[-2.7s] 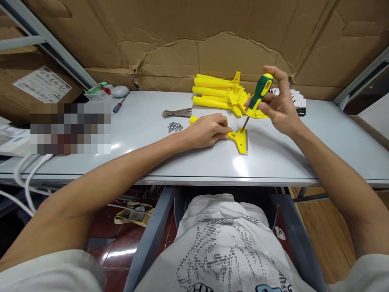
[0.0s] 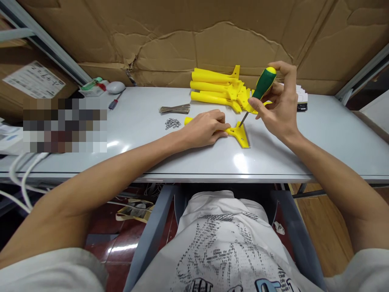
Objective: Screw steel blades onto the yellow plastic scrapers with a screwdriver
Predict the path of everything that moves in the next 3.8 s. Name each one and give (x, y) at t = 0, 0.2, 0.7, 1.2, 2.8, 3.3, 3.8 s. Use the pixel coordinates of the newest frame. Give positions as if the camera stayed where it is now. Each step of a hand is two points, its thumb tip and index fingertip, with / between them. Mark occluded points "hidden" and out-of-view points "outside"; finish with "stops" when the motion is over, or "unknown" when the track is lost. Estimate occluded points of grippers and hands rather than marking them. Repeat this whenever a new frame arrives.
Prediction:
green and yellow screwdriver: (259, 92) (260, 92) (263, 86) (260, 90) (252, 94) (254, 93) (263, 84)
right hand: (248, 99)/(266, 70) (250, 100)/(268, 68) (250, 98)/(269, 57) (257, 99)/(265, 62) (240, 111)/(252, 69) (241, 108)/(254, 71) (259, 101)/(260, 58)

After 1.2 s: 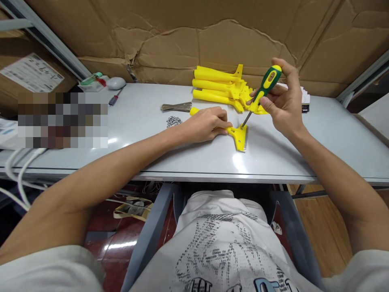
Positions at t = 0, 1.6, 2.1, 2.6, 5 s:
green and yellow screwdriver: (263, 91) (255, 95) (258, 93) (260, 83) (274, 113)
yellow plastic scraper: (226, 128) (226, 126) (226, 125) (222, 134) (219, 137)
right hand: (261, 100)/(269, 62) (244, 110)/(257, 69) (244, 108)/(259, 71) (262, 101)/(265, 59) unknown

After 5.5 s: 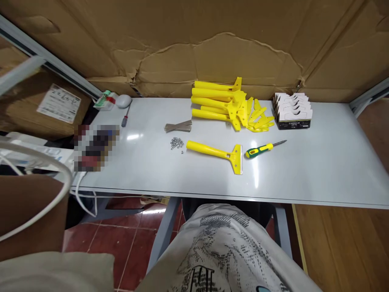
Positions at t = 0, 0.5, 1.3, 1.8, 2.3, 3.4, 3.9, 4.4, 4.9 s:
yellow plastic scraper: (218, 152) (220, 157) (202, 100) (199, 114) (176, 120) (214, 122) (241, 129) (234, 137) (219, 154)
black and white card sleeve: hidden hidden (277, 136) (240, 143) (246, 146) (234, 158) (239, 154) (236, 155) (211, 131)

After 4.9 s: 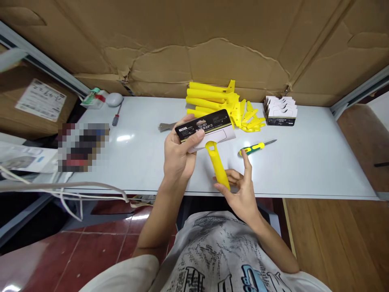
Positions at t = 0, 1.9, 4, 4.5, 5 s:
yellow plastic scraper: (213, 152) hidden (304, 126) stops
black and white card sleeve: (205, 130) hidden (305, 113) stops
pile of yellow scrapers: (213, 99) (213, 99) (190, 102) (186, 103) (185, 103)
pile of small yellow plates: (251, 118) (251, 118) (240, 119) (240, 119) (237, 117)
left hand: (208, 131)/(196, 120) (172, 133)/(174, 129) (197, 125)/(206, 97) (197, 127)/(203, 99) (194, 124)/(201, 98)

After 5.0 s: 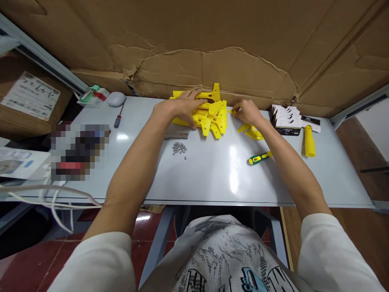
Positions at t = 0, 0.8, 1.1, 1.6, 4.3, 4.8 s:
yellow plastic scraper: (309, 136) (309, 136) (309, 136) (309, 136) (302, 138) (298, 139)
black and white card sleeve: (310, 123) (310, 123) (310, 123) (310, 123) (293, 117) (290, 117)
pile of small yellow plates: (248, 126) (242, 123) (240, 121) (238, 125) stops
left hand: (201, 129)/(208, 103) (213, 111)/(216, 90) (212, 108)/(215, 93) (217, 108)/(220, 97) (238, 131)/(243, 130) (195, 96)/(196, 97)

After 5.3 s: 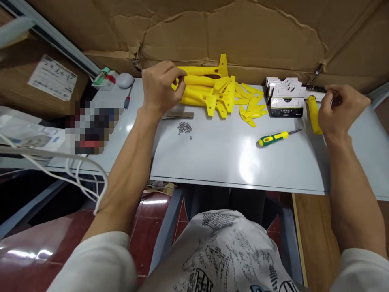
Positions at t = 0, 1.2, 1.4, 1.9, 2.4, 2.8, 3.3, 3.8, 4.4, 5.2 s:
stack of steel blades: (178, 116) (178, 116) (178, 116) (178, 116) (178, 116) (176, 116) (177, 116) (179, 126) stops
yellow plastic scraper: hidden (194, 89) (233, 118) (233, 142) (229, 141) stops
single steel blade: hidden hidden hidden hidden hidden hidden hidden (185, 124) (189, 122) (244, 129)
left hand: (181, 78)/(186, 76) (189, 93)/(195, 84) (223, 119)/(234, 116) (233, 143)/(239, 136) (204, 112)/(197, 106) (188, 121)/(181, 111) (189, 116)/(180, 109) (201, 106)/(199, 88) (198, 124)/(195, 119) (237, 111)/(229, 101)
right hand: (328, 97)/(323, 90) (284, 110)/(274, 108) (269, 123)/(268, 123) (297, 107)/(296, 108) (313, 121)/(310, 118) (279, 116)/(273, 117) (277, 115)/(271, 114) (283, 112)/(277, 111) (265, 124)/(258, 124) (244, 137)/(248, 135)

